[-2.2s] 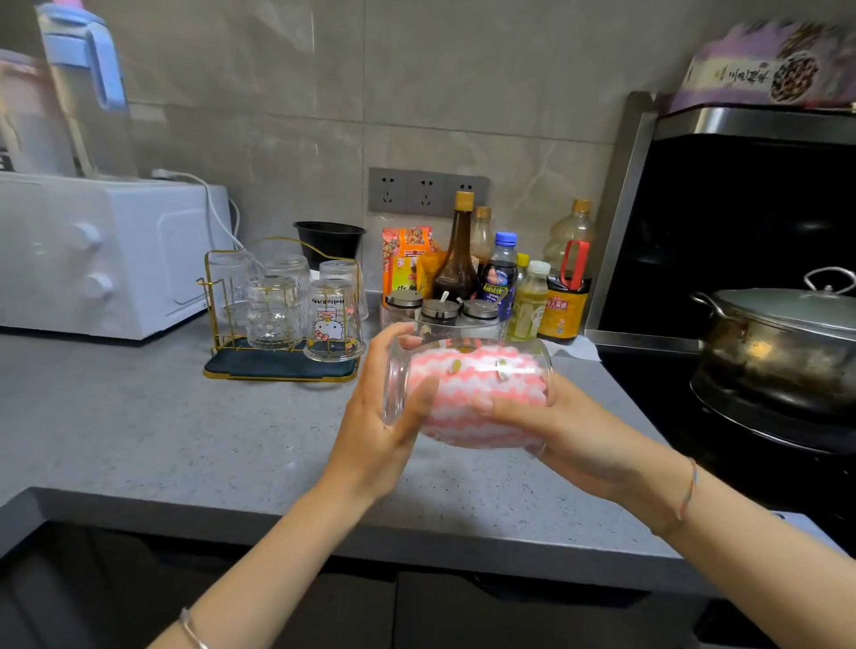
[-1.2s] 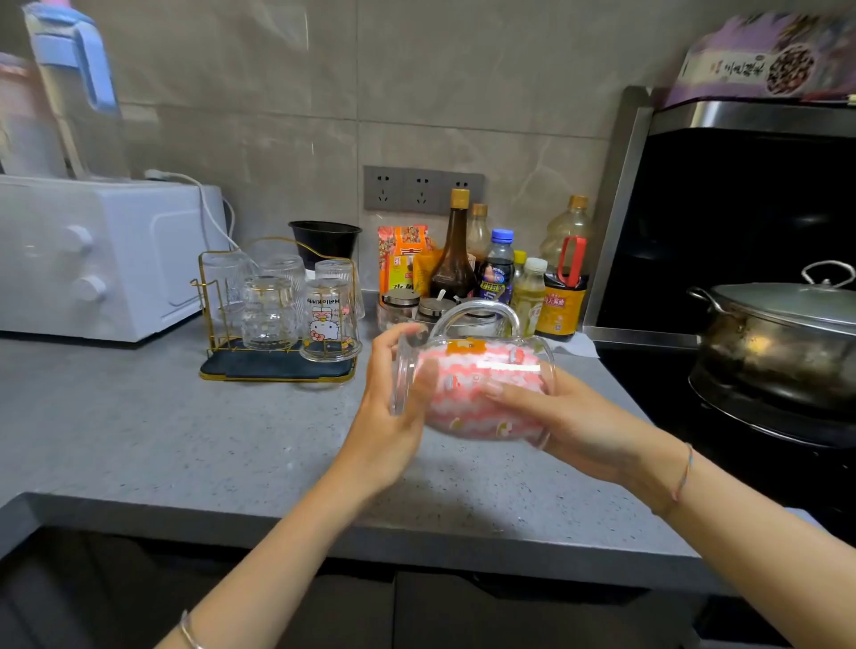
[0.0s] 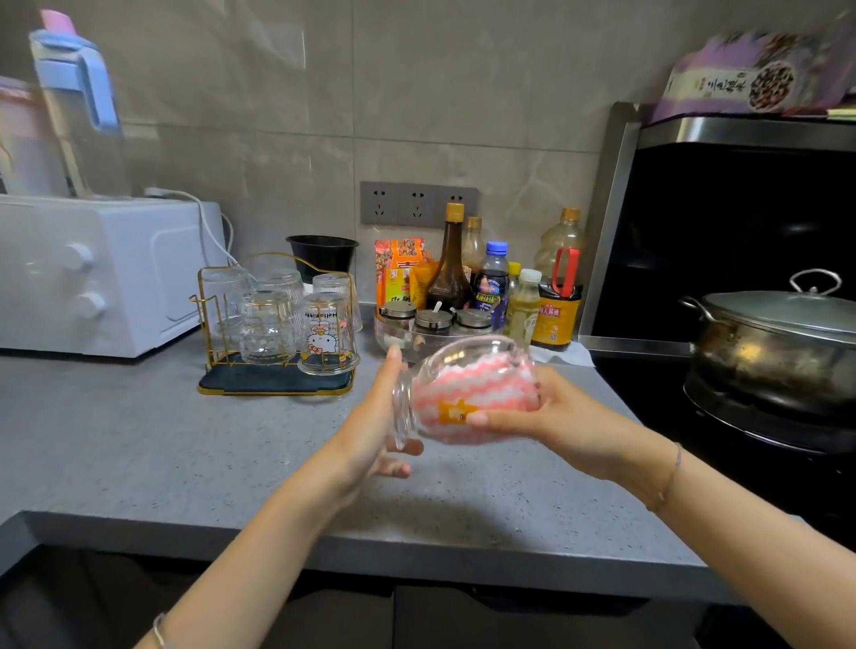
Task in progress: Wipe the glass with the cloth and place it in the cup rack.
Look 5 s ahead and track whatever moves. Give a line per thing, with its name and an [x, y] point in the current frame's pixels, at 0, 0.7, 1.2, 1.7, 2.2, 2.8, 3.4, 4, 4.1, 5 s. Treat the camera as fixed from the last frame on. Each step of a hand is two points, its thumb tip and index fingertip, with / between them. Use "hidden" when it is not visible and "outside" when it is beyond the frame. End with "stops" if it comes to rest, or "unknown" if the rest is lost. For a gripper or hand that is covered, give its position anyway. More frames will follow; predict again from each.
clear footed glass mug with handle and cartoon print: [467, 397] [461, 398] [462, 402] [461, 390] [462, 386] [470, 391] [470, 390] [476, 395] [477, 396] [463, 445]
pink and white striped cloth: [479, 397] [465, 392] [467, 400] [475, 390] [478, 379] [479, 390] [482, 389] [494, 386] [497, 384] [494, 398]
left hand: [399, 342]/[442, 387] [390, 349]/[421, 364] [405, 341]/[419, 352] [418, 359]/[403, 320] [400, 347]/[408, 344] [415, 352]/[404, 313] [428, 372]/[417, 343] [435, 363]/[436, 370] [444, 376]/[431, 390] [474, 416]/[481, 406]
right hand: [468, 425]/[454, 388] [470, 423]/[448, 376] [462, 425]/[438, 383] [471, 367]/[453, 358] [464, 409]/[455, 357] [470, 385]/[461, 365] [477, 417]/[457, 359] [485, 405]/[477, 366] [483, 408]/[479, 367] [473, 393]/[460, 375]

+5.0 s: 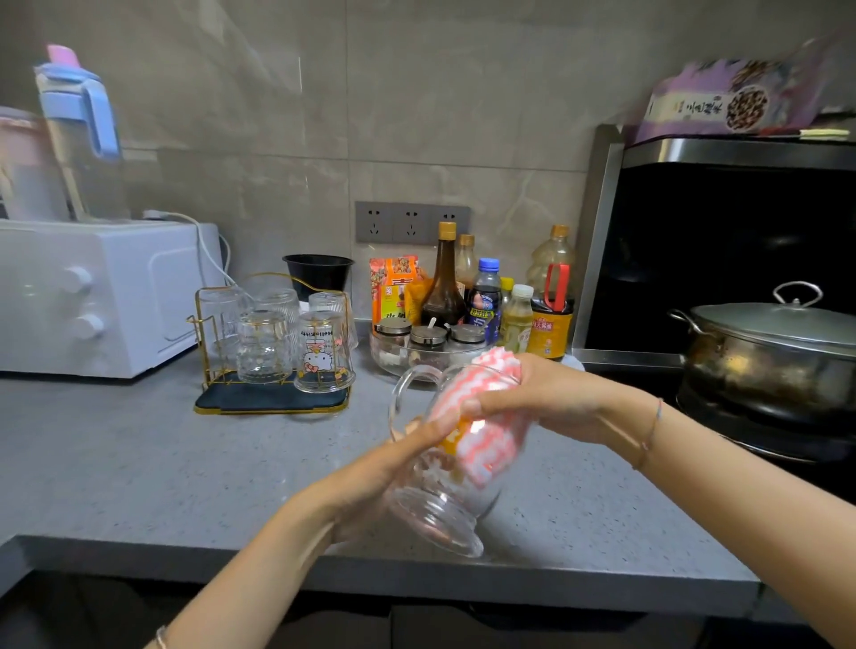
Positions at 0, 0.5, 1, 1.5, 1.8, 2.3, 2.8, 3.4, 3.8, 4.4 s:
clear footed glass mug with handle and cartoon print: [455, 462] [445, 428] [397, 456] [400, 429] [397, 417] [401, 411] [409, 461] [439, 473] [447, 426] [446, 424]
pink and white striped cloth: [484, 415] [489, 345] [424, 411] [439, 421] [432, 447] [480, 437] [496, 387] [474, 424] [469, 386] [495, 379]
left hand: [464, 433]/[473, 422] [449, 402]/[467, 407] [403, 382]/[456, 416] [399, 389]/[446, 424] [380, 373]/[453, 425] [374, 360]/[432, 394] [411, 461]/[413, 438] [442, 465]/[456, 449] [501, 474]/[419, 360] [425, 457]/[470, 409]
right hand: [464, 410]/[452, 392] [493, 313]/[473, 327] [414, 463]/[393, 414] [426, 464]/[402, 422] [419, 492]/[399, 449] [485, 411]/[454, 407] [515, 343]/[473, 352] [440, 378]/[460, 427] [438, 339]/[451, 380] [460, 331]/[478, 375]

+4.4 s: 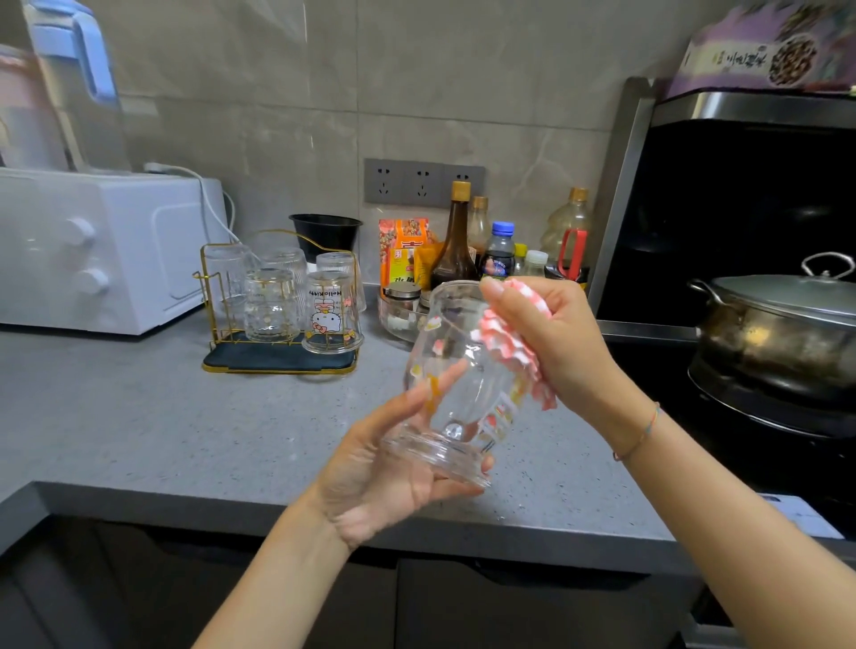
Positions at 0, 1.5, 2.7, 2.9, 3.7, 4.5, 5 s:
clear footed glass mug with handle and cartoon print: [463, 381] [492, 373] [466, 357] [486, 351] [446, 348] [448, 382] [414, 378]
pink and white striped cloth: [515, 337] [511, 331] [506, 291] [524, 278] [503, 290] [450, 307] [463, 308]
left hand: [443, 412]/[486, 368] [548, 443]/[466, 275] [417, 335]/[502, 356] [458, 323]/[481, 329] [400, 333]/[485, 362] [466, 400]/[449, 333] [399, 340]/[472, 360]
right hand: [480, 286]/[498, 332] [481, 271]/[482, 327] [488, 252]/[479, 295] [500, 238]/[491, 264] [487, 245]/[473, 290] [438, 257]/[431, 317] [483, 295]/[454, 357]

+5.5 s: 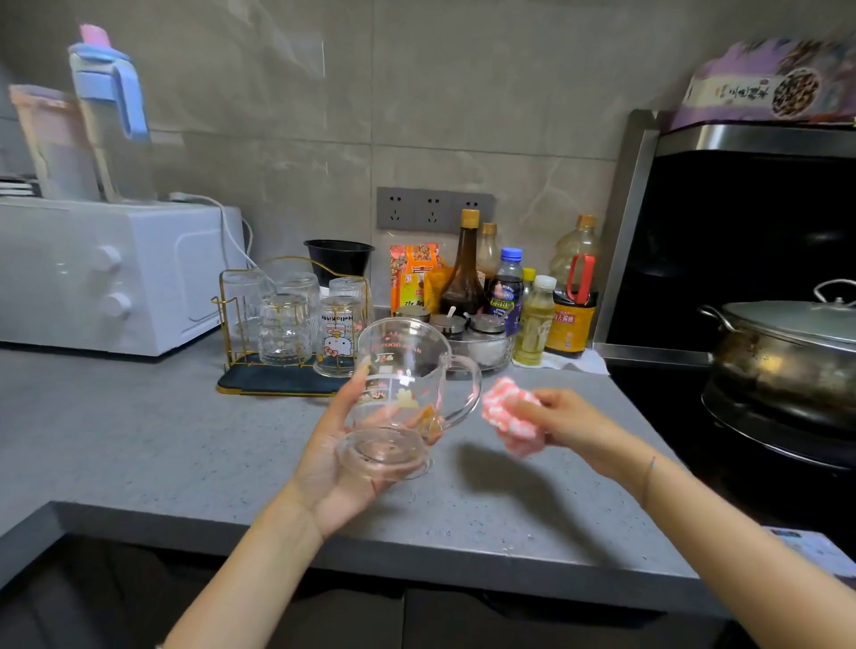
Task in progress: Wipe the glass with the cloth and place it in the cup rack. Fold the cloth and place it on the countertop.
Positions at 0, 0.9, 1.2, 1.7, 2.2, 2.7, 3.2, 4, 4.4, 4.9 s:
clear footed glass mug with handle and cartoon print: [399, 395] [381, 382] [338, 354] [250, 298] [206, 266] [224, 319] [232, 340] [222, 334] stops
pink and white striped cloth: [511, 415] [508, 456] [508, 456] [508, 456] [508, 456] [508, 456] [508, 456] [508, 456] [508, 456] [502, 462]
left hand: [382, 389]/[424, 391] [380, 370]/[396, 378] [342, 346]/[347, 348] [161, 282]/[233, 287] [119, 266]/[161, 259] [153, 322]/[186, 316] [171, 340]/[200, 344] [308, 362]/[300, 356] [466, 421]/[453, 401] [495, 455]/[498, 436]
right hand: [504, 402]/[503, 422] [431, 427]/[418, 433] [369, 381]/[380, 392] [244, 274]/[279, 228] [193, 243]/[199, 201] [205, 297]/[218, 257] [199, 307]/[221, 276] [354, 355]/[355, 326] [497, 447]/[495, 428] [509, 455]/[510, 453]

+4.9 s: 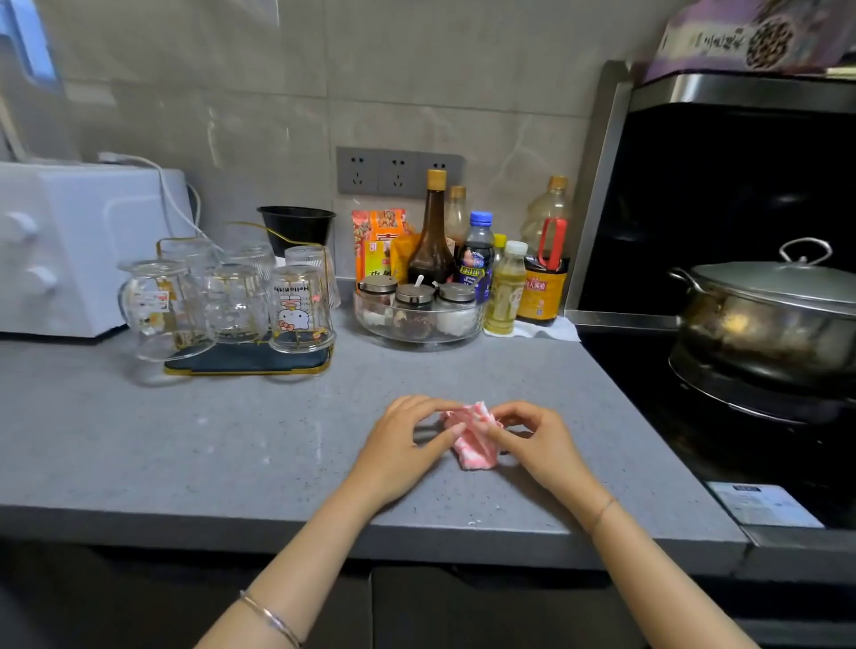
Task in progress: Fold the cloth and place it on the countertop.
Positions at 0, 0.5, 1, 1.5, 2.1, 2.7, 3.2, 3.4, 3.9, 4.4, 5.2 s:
pink and white striped cloth: [472, 435] [463, 438] [476, 405] [428, 420] [445, 445] [442, 465] [428, 460] [440, 455] [458, 491] [488, 455] [486, 475]
left hand: [464, 428]/[467, 409] [442, 411]/[445, 413] [473, 353]/[486, 353] [425, 337]/[420, 341] [405, 443]/[402, 430] [397, 439]/[399, 425] [409, 472]/[415, 467] [384, 447]/[397, 454] [416, 551]/[431, 526] [490, 426]/[482, 425] [461, 448]/[465, 452]
right hand: [478, 428]/[480, 426] [483, 429]/[491, 431] [481, 338]/[483, 340] [490, 349]/[479, 354] [517, 438]/[506, 441] [501, 439]/[503, 449] [456, 470]/[442, 467] [401, 497]/[394, 482] [454, 531]/[453, 537] [506, 429]/[490, 435] [524, 463]/[501, 464]

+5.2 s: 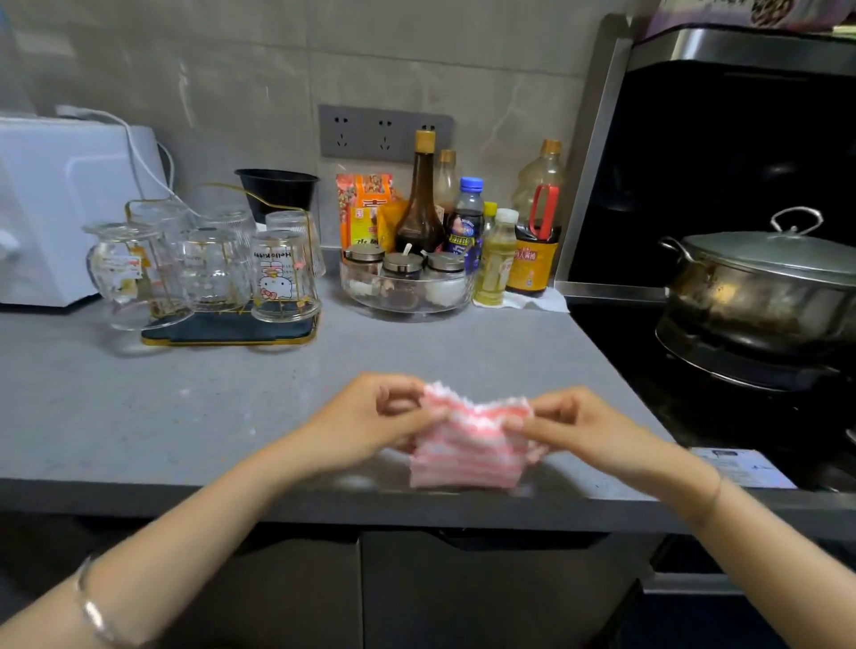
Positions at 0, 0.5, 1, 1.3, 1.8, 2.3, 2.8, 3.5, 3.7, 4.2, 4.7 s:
pink and white striped cloth: [471, 440] [462, 456] [461, 450] [463, 454] [462, 433] [460, 435] [427, 401] [355, 319] [348, 319] [347, 325] [343, 325]
left hand: [446, 413]/[450, 417] [437, 423]/[425, 439] [463, 483]/[456, 465] [444, 491]/[450, 468] [439, 406]/[439, 418] [448, 447]/[452, 422] [408, 374]/[408, 369] [311, 356]/[309, 331] [303, 351]/[296, 329] [301, 350]/[299, 335] [306, 350]/[301, 334]
right hand: [509, 427]/[486, 429] [490, 423]/[494, 435] [482, 472]/[474, 455] [488, 504]/[475, 470] [490, 419]/[491, 426] [470, 416]/[471, 414] [426, 397]/[420, 409] [358, 319]/[356, 312] [359, 319]/[356, 312] [349, 321]/[360, 309] [344, 325]/[347, 318]

